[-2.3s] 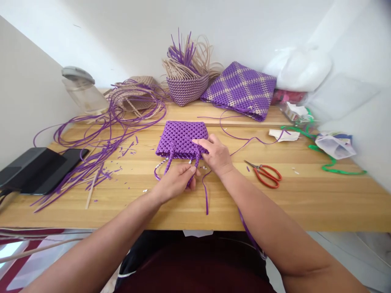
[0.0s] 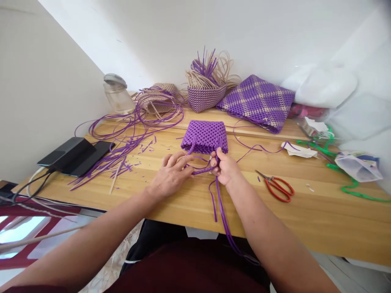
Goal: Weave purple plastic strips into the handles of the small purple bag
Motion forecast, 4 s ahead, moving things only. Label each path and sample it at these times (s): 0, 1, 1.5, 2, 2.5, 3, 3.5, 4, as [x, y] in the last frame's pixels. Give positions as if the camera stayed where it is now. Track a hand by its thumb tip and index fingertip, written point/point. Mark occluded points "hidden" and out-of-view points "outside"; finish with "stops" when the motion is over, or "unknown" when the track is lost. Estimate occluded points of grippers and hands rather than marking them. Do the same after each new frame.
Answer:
small purple woven bag: [205, 138] [196, 137] [201, 137] [204, 139] [203, 129] [203, 142] stops
bunch of long purple plastic strips: hidden [221, 205] [219, 205] [224, 202] [231, 199] [236, 217] stops
left hand: [192, 174]/[194, 173] [202, 176]/[197, 174] [201, 175]/[198, 178] [205, 184]/[203, 178] [173, 124]/[177, 128] [184, 162]/[176, 155] [187, 177]/[184, 161] [188, 148]/[185, 146]

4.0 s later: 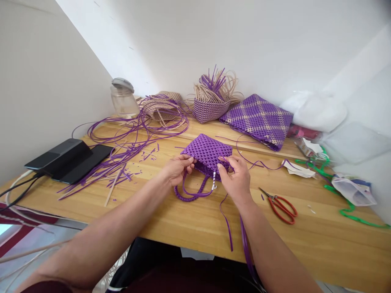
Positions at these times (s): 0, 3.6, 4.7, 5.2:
bunch of long purple plastic strips: [245, 240] outside [267, 162] [259, 175]
right hand: [221, 164]/[220, 158] [304, 147]/[312, 152] unknown

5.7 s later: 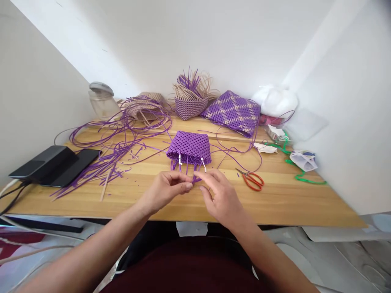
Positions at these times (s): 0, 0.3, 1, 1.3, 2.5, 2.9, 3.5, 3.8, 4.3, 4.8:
bunch of long purple plastic strips: [223, 158] [205, 184] [240, 174] [263, 190] [258, 171] [252, 203] [242, 145] [238, 142] [229, 136] [231, 140]
left hand: [193, 186]/[192, 184] [195, 194]/[198, 199] [189, 201]/[184, 206] [181, 196]/[177, 201] [147, 165]/[133, 174] [157, 179]/[140, 187] [197, 171]/[194, 178] [201, 175]/[196, 177] [210, 171]/[202, 181] [202, 165]/[199, 161]
right hand: [204, 187]/[194, 174] [208, 197]/[200, 199] [285, 149]/[283, 156] [370, 145]/[367, 154] unknown

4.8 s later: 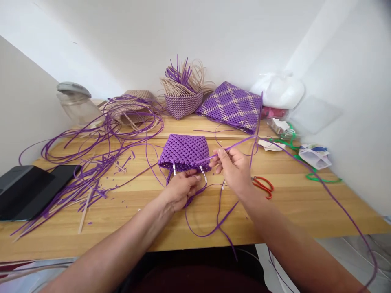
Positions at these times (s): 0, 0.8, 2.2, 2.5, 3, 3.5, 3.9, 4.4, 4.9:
bunch of long purple plastic strips: [235, 145] [224, 151] [230, 151] [232, 148] [233, 150] [231, 155] [228, 149] [229, 157] [233, 160]
left hand: [202, 176]/[197, 171] [203, 162]/[203, 170] [200, 164]/[204, 166] [201, 166]/[203, 169] [203, 173]/[207, 169] [203, 168]/[201, 168] [199, 163]/[194, 166] [192, 159]/[188, 155] [199, 165]/[194, 165]
right hand: [219, 147]/[214, 151] [204, 157]/[197, 161] [210, 159]/[208, 156] [211, 159]/[211, 156] [209, 160]/[214, 163] [204, 164]/[207, 162] [210, 169]/[203, 156] stops

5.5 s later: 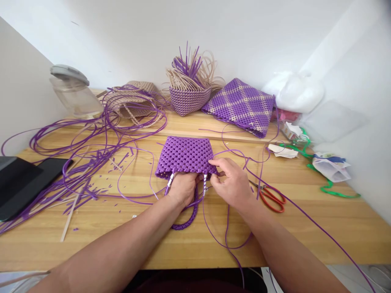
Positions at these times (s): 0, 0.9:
left hand: [205, 167]/[200, 160] [196, 159]/[196, 158]
right hand: [219, 173]/[210, 163] [202, 160]/[199, 160]

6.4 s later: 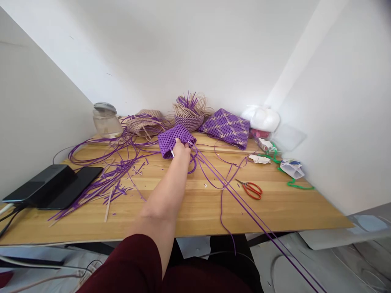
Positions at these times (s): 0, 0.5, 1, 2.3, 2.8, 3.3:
small purple woven bag: [176, 140] [179, 141] [176, 147] [178, 151] stops
bunch of long purple plastic strips: hidden hidden [219, 206] [220, 200] [214, 191] [216, 184]
left hand: [175, 138]/[176, 135] [177, 140]/[180, 137] [181, 146]/[182, 146] [188, 169]/[184, 165] [186, 157]/[188, 158] [191, 159]/[191, 158]

